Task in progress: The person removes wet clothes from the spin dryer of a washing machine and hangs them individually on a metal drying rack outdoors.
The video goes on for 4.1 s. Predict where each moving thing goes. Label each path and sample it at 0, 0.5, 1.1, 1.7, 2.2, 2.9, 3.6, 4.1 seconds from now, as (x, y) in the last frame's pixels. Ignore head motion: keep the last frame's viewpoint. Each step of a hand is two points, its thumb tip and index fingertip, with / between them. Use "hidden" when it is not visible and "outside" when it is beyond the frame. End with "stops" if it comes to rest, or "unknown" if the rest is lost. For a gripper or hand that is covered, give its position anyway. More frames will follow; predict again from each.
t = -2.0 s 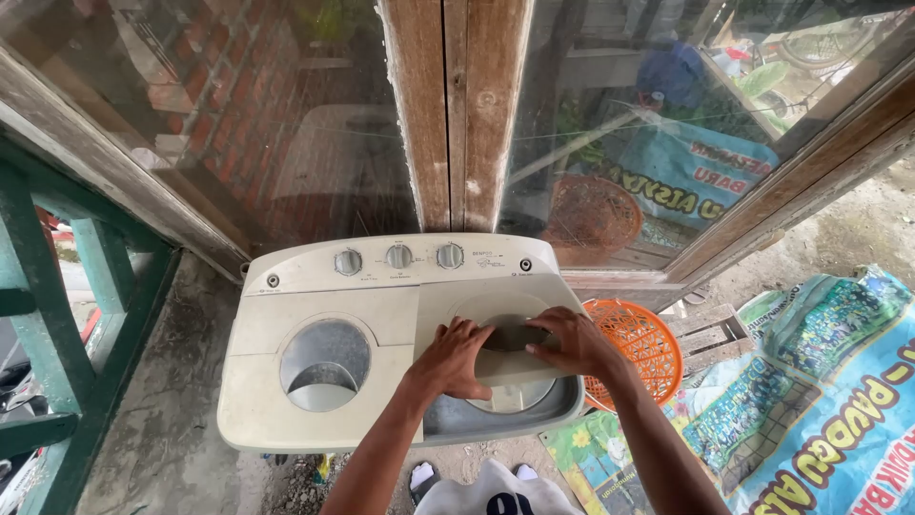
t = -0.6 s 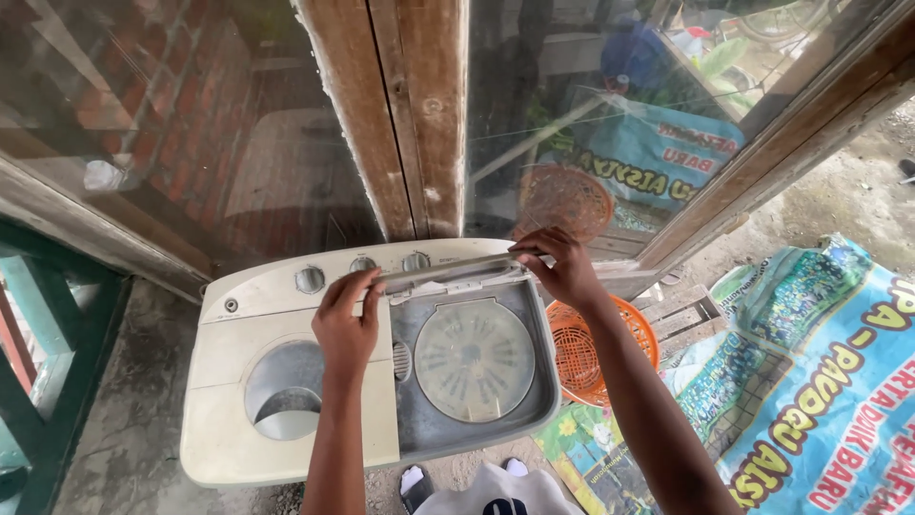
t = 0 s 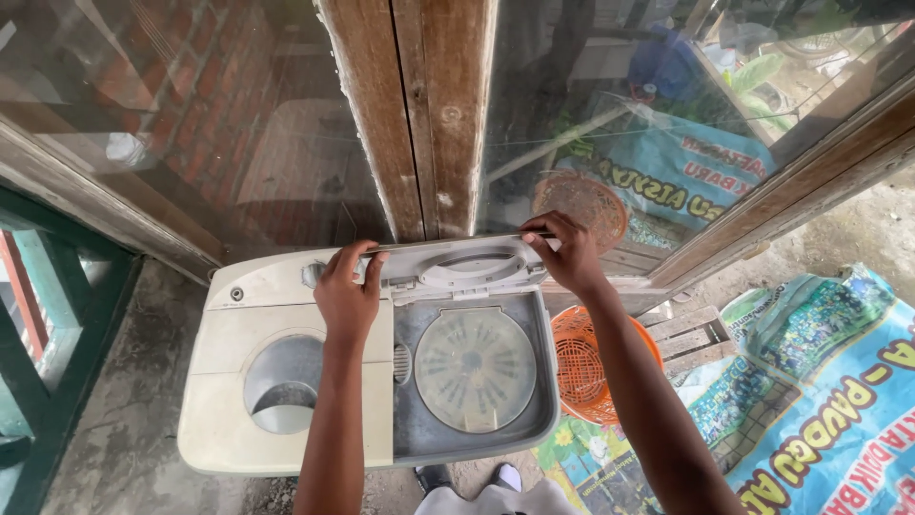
white rectangular spin dryer lid: (457, 266) (460, 257) (463, 234) (465, 241) stops
left hand: (385, 253)/(375, 246) (386, 233)/(376, 227) (384, 217)/(358, 186) (380, 237)/(356, 209) (460, 412)/(448, 361) (451, 428)/(458, 383) (473, 434)/(466, 418) (475, 408)/(472, 403)
right hand: (522, 231)/(521, 230) (524, 217)/(533, 216) (533, 185)/(537, 182) (544, 203)/(559, 182) (501, 405)/(502, 361) (507, 430)/(493, 391) (483, 430)/(486, 412) (481, 409)/(493, 400)

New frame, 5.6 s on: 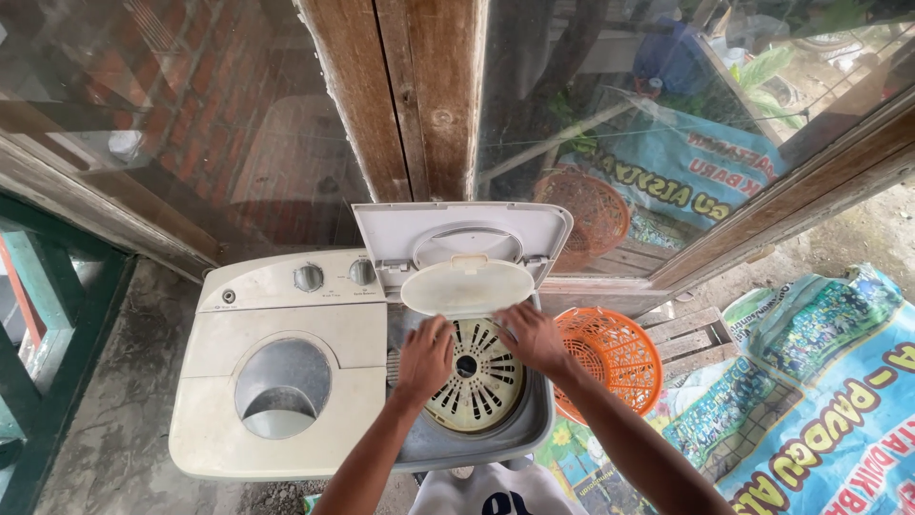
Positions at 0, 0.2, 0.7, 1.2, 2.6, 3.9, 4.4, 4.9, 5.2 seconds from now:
yellowish perforated plastic disc: (466, 370) (466, 370) (466, 370) (464, 370) (463, 350) (469, 343) (397, 346) (319, 373) (303, 375)
left hand: (451, 335)/(453, 327) (469, 387)/(468, 373) (472, 403)/(462, 385) (479, 403)/(460, 375) (427, 382)/(425, 392) (421, 355)/(419, 355) (347, 385)/(350, 379) (289, 438)/(290, 430) (272, 444)/(272, 438)
right hand: (495, 327)/(493, 317) (495, 378)/(489, 364) (503, 400)/(492, 374) (500, 424)/(487, 370) (503, 367)/(494, 343) (518, 345)/(509, 331) (452, 363)/(440, 338) (379, 389)/(365, 366) (363, 395)/(351, 371)

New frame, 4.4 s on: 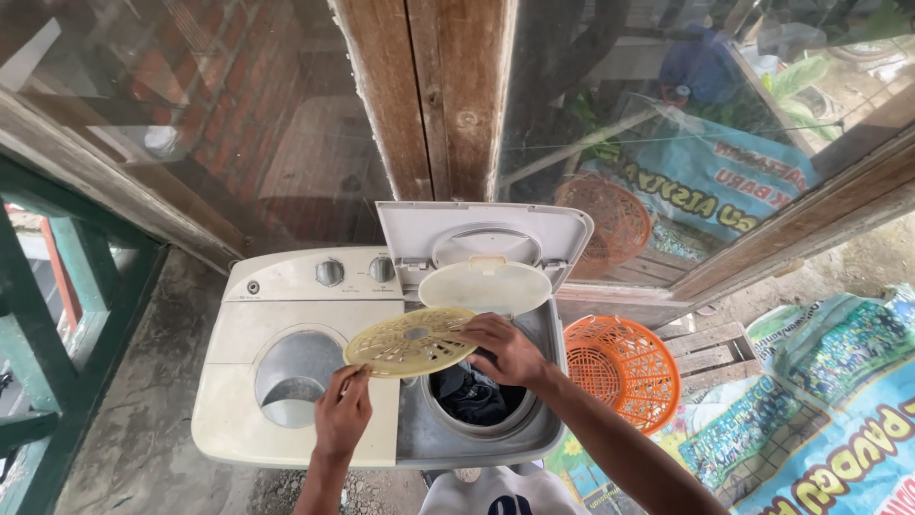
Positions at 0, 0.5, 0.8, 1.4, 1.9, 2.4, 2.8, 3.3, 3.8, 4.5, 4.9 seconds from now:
yellowish perforated plastic disc: (413, 340) (337, 363) (321, 365) stops
black jeans with gray lining: (476, 391) (476, 391) (476, 391) (476, 391) (476, 391) (476, 391) (484, 371) (480, 371) (477, 368) (476, 358) (476, 353)
left hand: (364, 376)/(366, 370) (305, 425)/(307, 418) (288, 431)/(289, 425) (275, 432)/(280, 411) (328, 381)/(327, 365) (467, 380)/(465, 354) (468, 384)/(456, 357) (457, 383)/(455, 363) (449, 380)/(460, 367) (443, 374)/(451, 367) (446, 366)/(441, 367)
right hand: (467, 359)/(457, 334) (394, 382)/(382, 359) (378, 388)/(367, 363) (383, 413)/(366, 380) (411, 382)/(402, 365) (492, 386)/(487, 358) (485, 390)/(487, 363) (481, 388)/(492, 369) (479, 404)/(495, 364) (492, 375)/(501, 362) (486, 365)/(498, 361)

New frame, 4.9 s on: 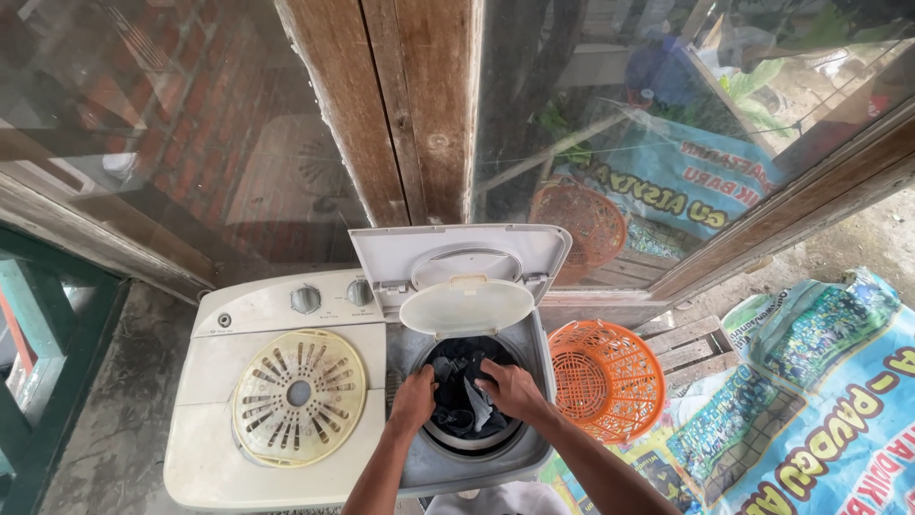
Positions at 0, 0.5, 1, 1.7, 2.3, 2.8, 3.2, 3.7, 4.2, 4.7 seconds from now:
black jeans with gray lining: (469, 388) (472, 385) (473, 385) (473, 380) (477, 372) (476, 379) (482, 380) (497, 373) (511, 365) (537, 343)
left hand: (435, 383)/(430, 385) (469, 412)/(453, 368) (473, 391)/(466, 349) (449, 373)/(436, 386) (461, 376)/(461, 366) (439, 384)/(440, 355) (439, 387)/(450, 379) (447, 359)/(424, 332) (473, 429)/(437, 340) (478, 426)/(433, 331)
right hand: (475, 381)/(488, 376) (484, 378)/(498, 377) (487, 381)/(499, 380) (475, 374)/(502, 319) (464, 385)/(479, 378) (481, 401)/(483, 381) (491, 407)/(497, 397) (521, 366)/(524, 348) (541, 341)/(542, 323) (579, 318)/(580, 304)

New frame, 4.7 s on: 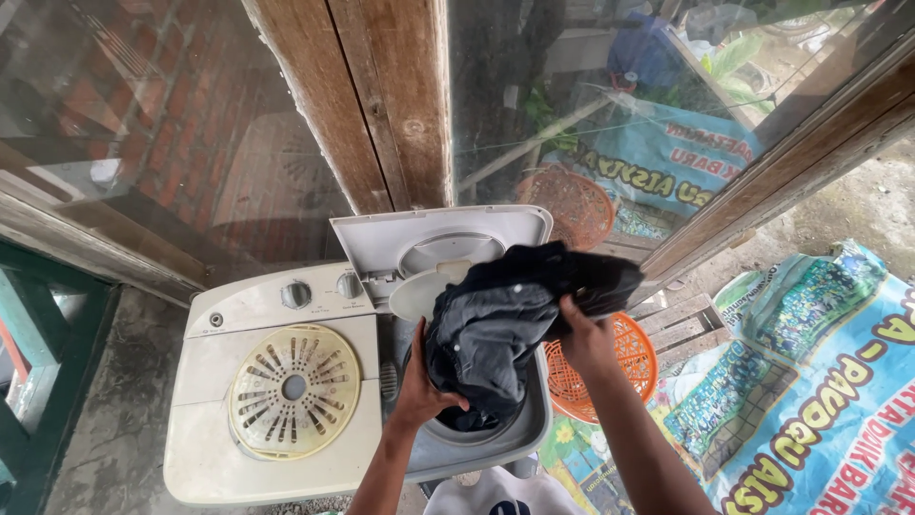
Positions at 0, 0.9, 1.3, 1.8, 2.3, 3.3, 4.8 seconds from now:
black jeans with gray lining: (512, 318) (607, 303) (642, 304) (693, 304) (723, 308) (768, 300) (688, 329)
left hand: (465, 407)/(419, 318) (467, 344)/(467, 328) (468, 334)/(476, 314) (498, 291)/(515, 269) (558, 408)/(536, 337) (552, 310)/(570, 299) (599, 352)/(598, 341)
right hand: (562, 297)/(562, 283) (707, 280)/(689, 266) (755, 295)/(741, 293) (852, 306)/(839, 278) (886, 315)/(888, 299) outside (749, 329)/(760, 321)

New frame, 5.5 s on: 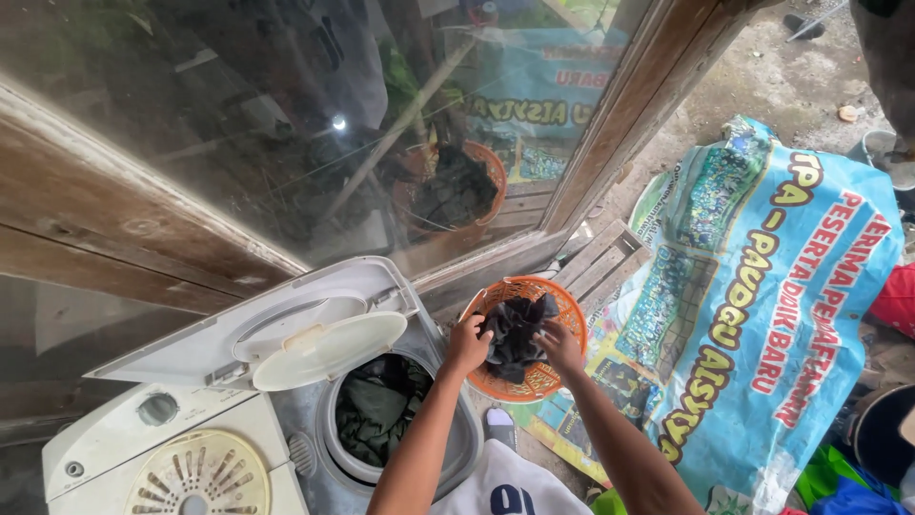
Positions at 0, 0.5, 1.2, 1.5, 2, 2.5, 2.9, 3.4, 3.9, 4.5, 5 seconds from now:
dark olive green garment: (379, 409) (379, 409) (387, 416) (389, 412) (385, 406) (382, 411) (367, 427) (361, 457) (373, 428) (370, 414) (403, 388)
left hand: (491, 332)/(482, 319) (475, 342)/(473, 331) (385, 419)/(368, 382) (386, 427)/(368, 394) (394, 425)/(372, 411) (374, 419)/(376, 420) (375, 425)/(372, 435) (373, 396)/(365, 415) (364, 415)/(338, 393) (370, 447)/(324, 406) (382, 427)/(331, 385)
right hand: (531, 332)/(544, 319) (527, 352)/(532, 343) (450, 358)/(445, 347) (426, 407)/(414, 391) (424, 410)/(412, 400) (425, 411)/(412, 398) (396, 440)/(384, 394) (374, 452)/(373, 410) (404, 391)/(418, 389) (393, 396)/(414, 396) (441, 357)/(453, 352)

